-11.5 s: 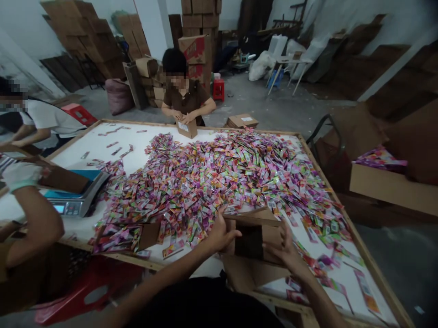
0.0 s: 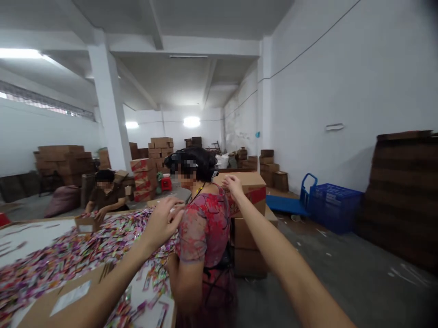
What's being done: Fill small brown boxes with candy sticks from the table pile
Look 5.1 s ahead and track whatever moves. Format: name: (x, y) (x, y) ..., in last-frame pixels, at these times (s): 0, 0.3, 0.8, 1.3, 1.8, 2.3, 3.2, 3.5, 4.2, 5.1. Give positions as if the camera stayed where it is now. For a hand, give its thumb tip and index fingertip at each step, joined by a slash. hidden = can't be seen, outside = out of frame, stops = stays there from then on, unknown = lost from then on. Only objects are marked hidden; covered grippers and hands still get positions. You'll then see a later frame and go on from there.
left hand: (183, 209)/(186, 204) (207, 186)/(207, 179) (207, 177)/(209, 168) (206, 176)/(205, 167) (204, 175)/(205, 166) stops
right hand: (224, 175)/(226, 177) (216, 172)/(217, 173) (214, 173)/(214, 171) (213, 173)/(212, 170) (210, 170)/(208, 172) (210, 169)/(208, 171) (209, 172)/(209, 170) stops

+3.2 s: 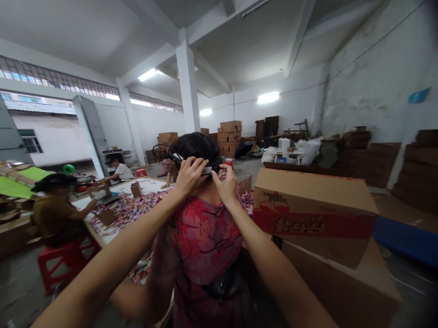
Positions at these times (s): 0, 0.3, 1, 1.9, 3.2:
right hand: (213, 171)/(219, 167) (213, 168)/(219, 168) (212, 171)/(219, 168) (214, 173)/(222, 170) (220, 173)/(230, 170)

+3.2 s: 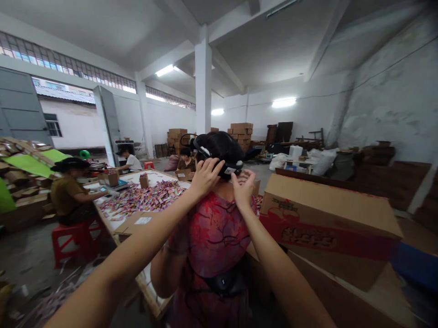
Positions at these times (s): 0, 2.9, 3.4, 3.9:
small brown cardboard box: (140, 222) (130, 196) (121, 200) (121, 202)
left hand: (219, 175)/(224, 162) (130, 186)/(131, 190) (126, 192)/(125, 195) (123, 192)/(129, 194)
right hand: (234, 173)/(244, 171) (132, 190)/(133, 195) (127, 191)/(126, 198) unknown

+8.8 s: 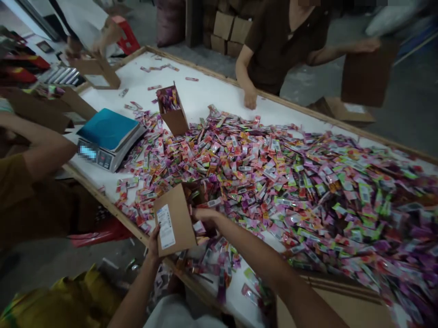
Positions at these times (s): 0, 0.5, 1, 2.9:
small brown cardboard box: (178, 219) (166, 223) (153, 226) (213, 218)

